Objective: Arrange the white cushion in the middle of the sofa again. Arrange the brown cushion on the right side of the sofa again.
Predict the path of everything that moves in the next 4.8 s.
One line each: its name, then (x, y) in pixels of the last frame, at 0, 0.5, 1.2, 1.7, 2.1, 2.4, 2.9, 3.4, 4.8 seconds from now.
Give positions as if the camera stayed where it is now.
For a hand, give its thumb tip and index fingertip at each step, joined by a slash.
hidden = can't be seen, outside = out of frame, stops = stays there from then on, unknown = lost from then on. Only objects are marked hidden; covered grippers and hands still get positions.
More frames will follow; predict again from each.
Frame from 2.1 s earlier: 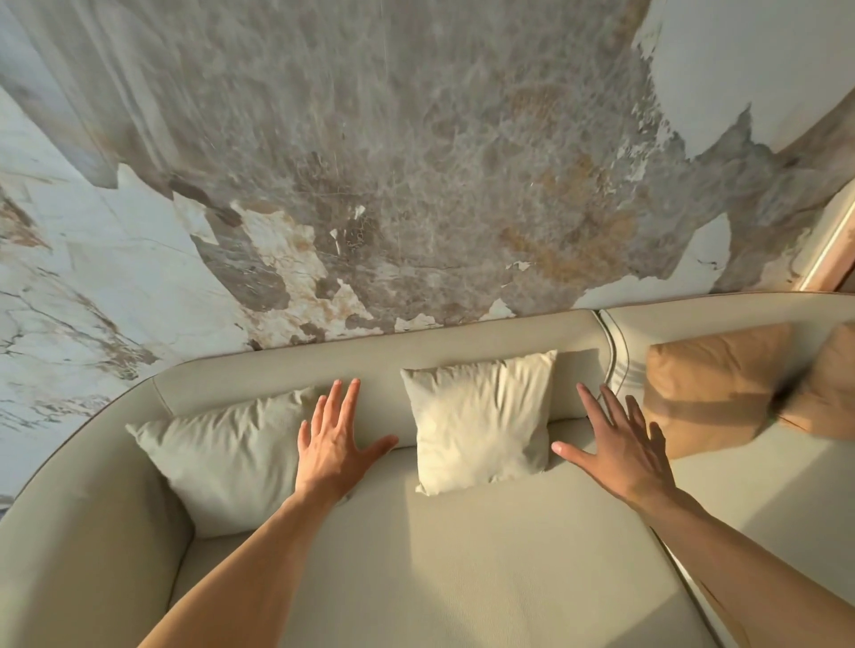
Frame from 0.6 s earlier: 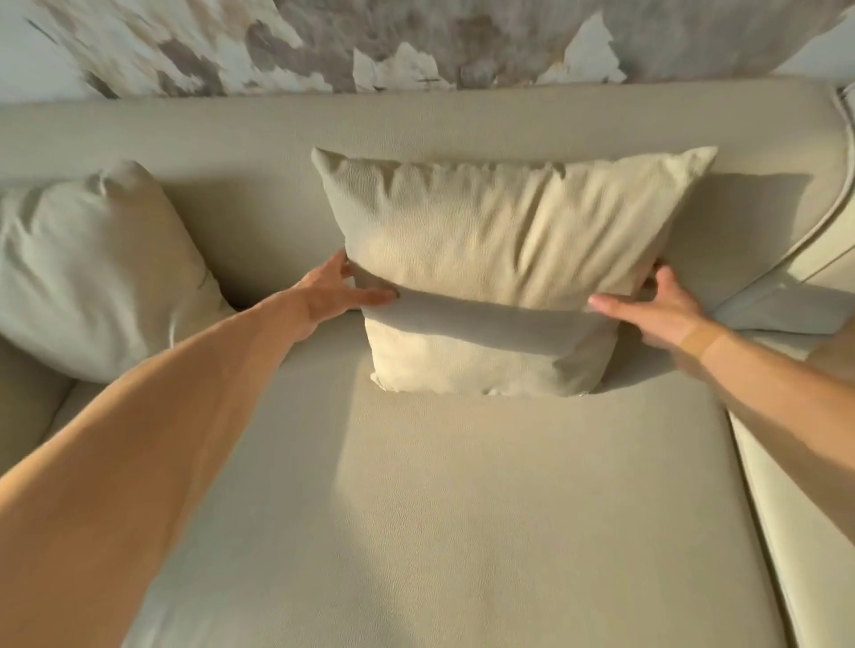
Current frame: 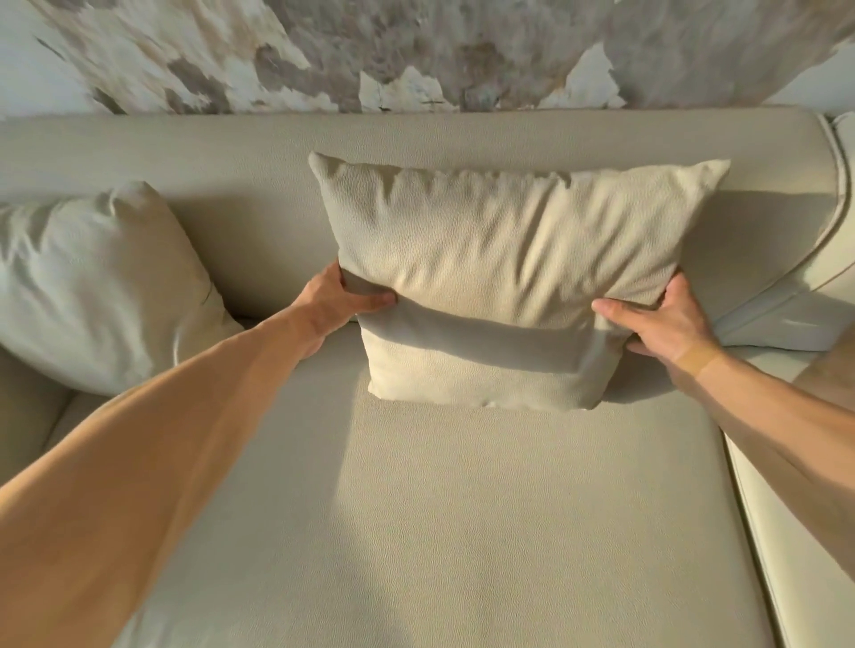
white cushion: (500, 285) (500, 290) (514, 294) (511, 295) (501, 302) stops
left hand: (399, 303)/(372, 268) (395, 305)/(373, 272) (414, 306)/(389, 269) (409, 301)/(378, 283) (411, 284)/(355, 226) (470, 303)/(361, 181) unknown
right hand: (590, 305)/(628, 278) (579, 309)/(621, 280) (595, 310)/(638, 278) (612, 314)/(660, 298) (660, 326)/(706, 243) outside unknown

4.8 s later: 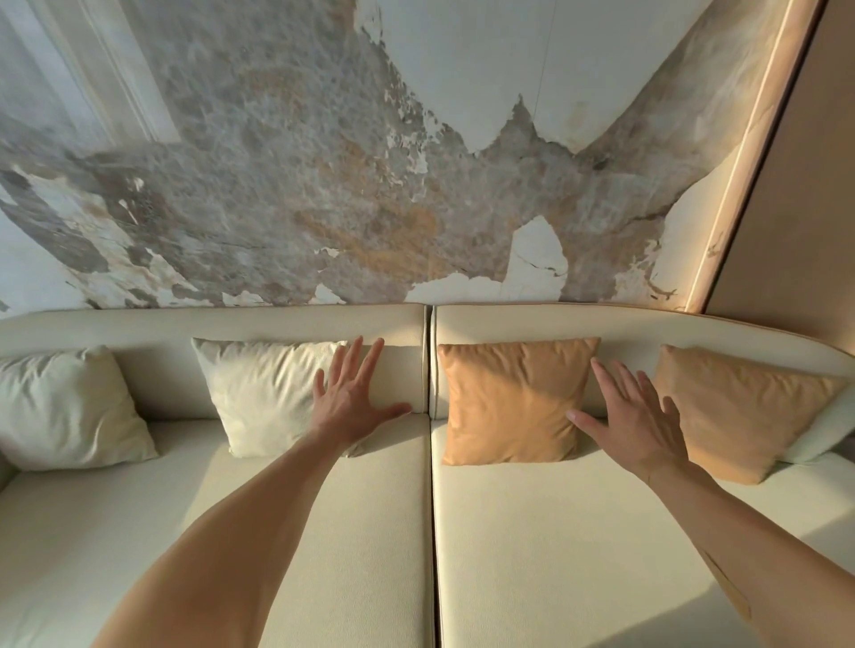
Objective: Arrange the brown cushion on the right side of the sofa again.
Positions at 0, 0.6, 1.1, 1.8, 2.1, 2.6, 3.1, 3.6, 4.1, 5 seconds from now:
left hand: (412, 407)/(378, 338) (497, 388)/(452, 333) (485, 421)/(444, 371) (482, 422)/(449, 388) (469, 423)/(437, 390) (469, 424)/(443, 396) (468, 410)/(438, 381) (454, 373)/(423, 352) (454, 380)/(423, 348) (624, 405)/(576, 340)
right hand: (572, 408)/(600, 359) (647, 379)/(662, 335) (584, 419)/(605, 380) (548, 421)/(569, 401) (535, 420)/(557, 397) (536, 420)/(558, 400) (537, 414)/(560, 399) (551, 381)/(582, 353) (546, 398)/(560, 369) (783, 409)/(794, 356)

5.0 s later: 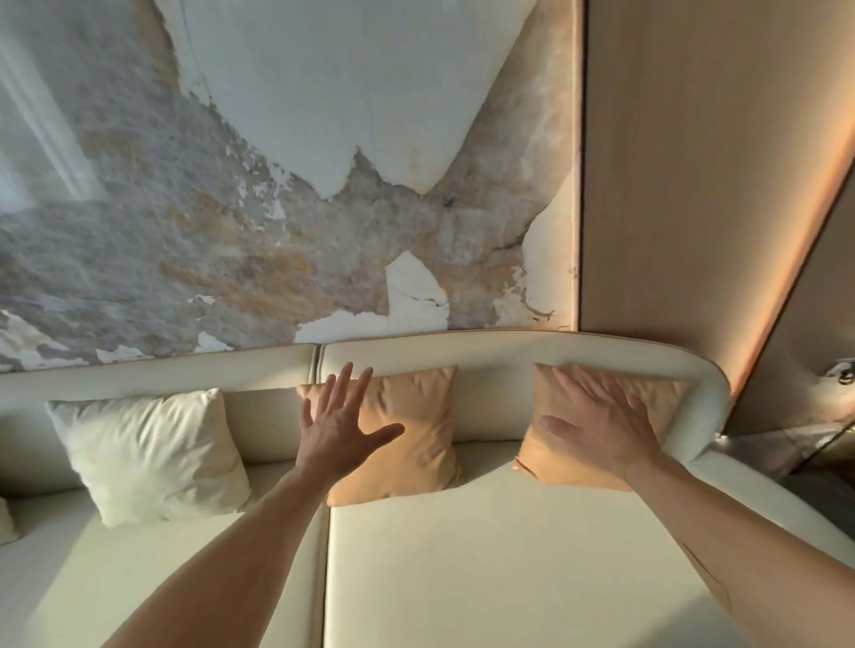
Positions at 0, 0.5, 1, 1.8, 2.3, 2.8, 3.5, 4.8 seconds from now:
left hand: (409, 425)/(374, 366) (585, 440)/(533, 371) (591, 428)/(539, 365) (669, 432)/(609, 372) (622, 428)/(571, 376) (599, 412)/(556, 373) (575, 422)/(546, 395) (593, 413)/(559, 398)
right hand: (550, 413)/(563, 363) (781, 448)/(795, 396) (772, 452)/(789, 404) (844, 449)/outside (759, 440)/(771, 402) (683, 415)/(701, 391) (649, 431)/(665, 413) (667, 422)/(687, 408)

